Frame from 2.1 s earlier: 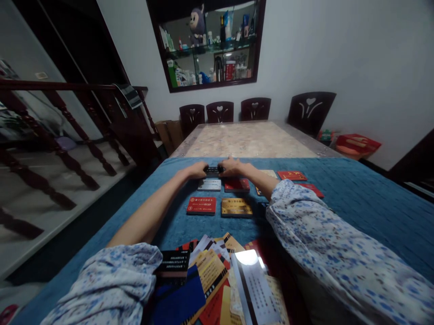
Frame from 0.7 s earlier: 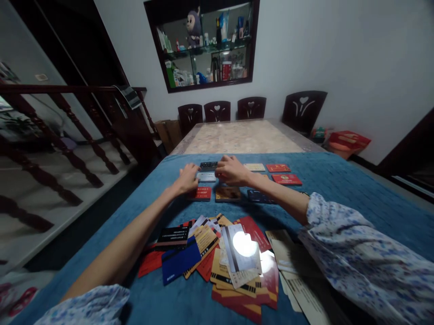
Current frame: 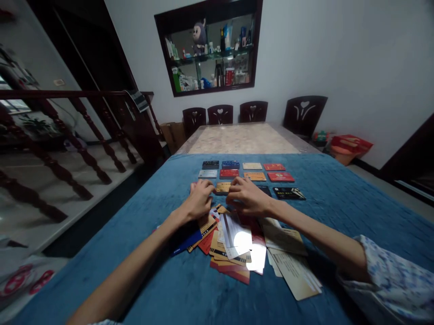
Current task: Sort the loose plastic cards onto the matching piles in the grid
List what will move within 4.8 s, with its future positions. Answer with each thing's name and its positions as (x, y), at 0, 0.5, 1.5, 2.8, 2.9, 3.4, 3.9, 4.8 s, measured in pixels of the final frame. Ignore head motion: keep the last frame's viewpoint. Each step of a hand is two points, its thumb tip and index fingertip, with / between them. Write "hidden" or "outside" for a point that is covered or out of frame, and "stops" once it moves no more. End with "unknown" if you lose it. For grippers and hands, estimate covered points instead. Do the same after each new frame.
silver card with magnetic stripe: (237, 231) (237, 231) (236, 223) (236, 208) (236, 207) (236, 204) (237, 199) (232, 198)
left hand: (210, 197)/(216, 196) (217, 218)/(230, 218) (226, 227)/(230, 224) (224, 210)/(236, 203) (224, 210)/(235, 201) (224, 207)/(234, 202) (222, 203)/(230, 195) (222, 208)/(226, 191)
right hand: (231, 204)/(227, 206) (235, 233)/(232, 220) (242, 238)/(237, 221) (249, 208)/(241, 205) (250, 208)/(239, 202) (250, 209)/(239, 200) (247, 206)/(238, 192) (240, 204)/(235, 191)

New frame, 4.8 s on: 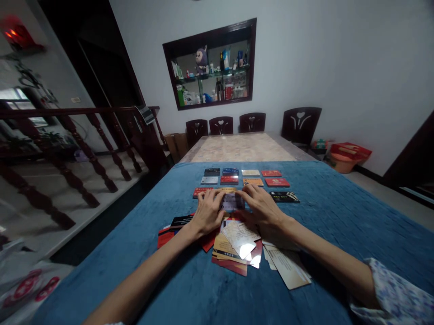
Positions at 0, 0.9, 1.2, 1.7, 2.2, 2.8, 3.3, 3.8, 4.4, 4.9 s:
silver card with magnetic stripe: (232, 201) (210, 183) (207, 180) stops
left hand: (223, 210)/(227, 195) (201, 192)/(207, 183) (199, 187)/(205, 179) (202, 184)/(206, 179) (203, 185)/(206, 182) (202, 185)/(206, 180) (202, 185)/(206, 180) (199, 183)/(203, 179) (203, 189)/(208, 188) (217, 204)/(223, 204)
right hand: (240, 207)/(235, 195) (219, 192)/(219, 183) (216, 187)/(216, 180) (216, 184)/(217, 180) (217, 183)/(216, 180) (217, 184)/(216, 181) (217, 184)/(217, 181) (216, 182)/(215, 178) (224, 187)/(224, 189) (242, 206)/(241, 207)

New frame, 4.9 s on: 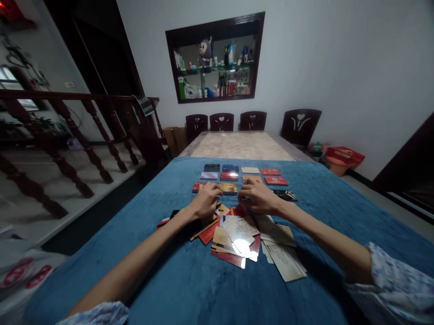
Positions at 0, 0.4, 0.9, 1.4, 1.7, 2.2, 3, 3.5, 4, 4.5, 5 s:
cream card with printed text: (241, 235) (241, 235) (242, 235) (241, 232) (240, 223) (241, 212) (243, 206) (241, 205) (241, 206) (240, 203) (246, 200)
left hand: (217, 198)/(223, 199) (231, 217)/(233, 219) (233, 236)/(233, 232) (235, 238)/(235, 230) (235, 231)/(238, 225) (228, 214)/(236, 216) (230, 208)/(239, 201) (230, 205)/(237, 205) (230, 204)/(235, 206) (228, 202)/(234, 201) (232, 201)/(237, 198)
right hand: (242, 201)/(240, 203) (250, 217)/(246, 215) (256, 237)/(246, 227) (253, 232)/(247, 227) (253, 226)/(247, 224) (251, 213)/(247, 216) (259, 207)/(247, 202) (257, 206)/(247, 202) (257, 206)/(248, 203) (258, 206)/(247, 198) (259, 207)/(250, 194)

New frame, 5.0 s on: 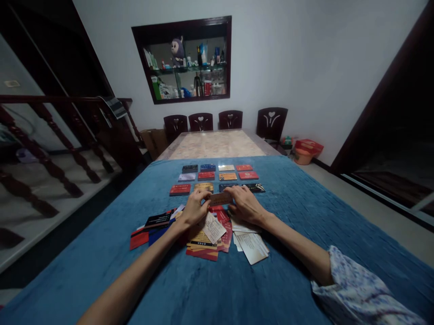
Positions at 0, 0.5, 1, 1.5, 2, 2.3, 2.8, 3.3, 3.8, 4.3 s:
cream card with printed text: (220, 199) (224, 193) (226, 184) (228, 174) (227, 166) stops
left hand: (208, 201)/(212, 198) (211, 196)/(218, 187) (217, 193)/(221, 180) (220, 182)/(223, 174) (220, 172)/(222, 168) (220, 170)/(222, 168) (219, 171)/(221, 172) (219, 173)/(221, 171) (221, 169)/(222, 167) (221, 171)/(222, 172)
right hand: (232, 203)/(224, 192) (235, 197)/(228, 187) (234, 188)/(230, 179) (235, 181)/(232, 173) (234, 171)/(233, 167) (235, 169)/(232, 167) (235, 170)/(231, 169) (233, 168)/(231, 169) stops

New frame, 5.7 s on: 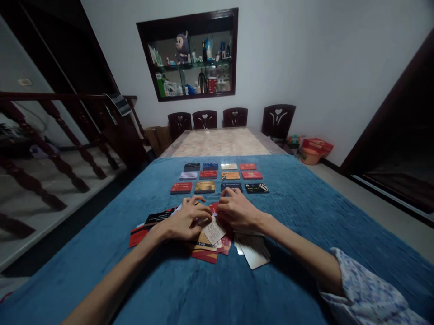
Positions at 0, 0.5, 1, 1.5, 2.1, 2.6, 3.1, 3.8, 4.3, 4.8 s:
cream card with printed text: (214, 231) (212, 227) (214, 220) (215, 213) (217, 206) (219, 204) (220, 201) (220, 197) stops
left hand: (201, 226)/(213, 225) (204, 231)/(217, 220) (205, 226)/(217, 216) (202, 214)/(214, 216) (203, 209)/(215, 205) (204, 205)/(214, 200) (206, 205)/(214, 198) (206, 202)/(214, 195) (212, 205)/(215, 194) (214, 204)/(216, 191)
right hand: (219, 214)/(219, 216) (217, 231)/(217, 224) (220, 232)/(221, 221) (222, 214)/(220, 216) (224, 204)/(220, 202) (231, 201)/(223, 199) (232, 204)/(222, 195) (233, 203)/(224, 191) stops

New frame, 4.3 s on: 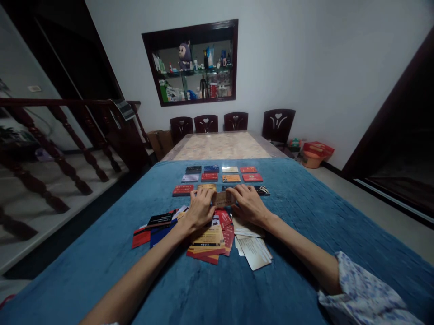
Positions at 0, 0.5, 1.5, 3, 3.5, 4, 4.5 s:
cream card with printed text: (222, 198) (223, 197) (229, 183) (231, 167) stops
left hand: (214, 206)/(217, 196) (216, 206)/(218, 193) (222, 188)/(222, 182) (223, 171)/(225, 169) stops
right hand: (234, 203)/(227, 192) (233, 202)/(227, 191) (238, 189)/(235, 179) (237, 170)/(236, 169) (237, 169)/(236, 170) (236, 171)/(234, 170) (234, 169)/(234, 166)

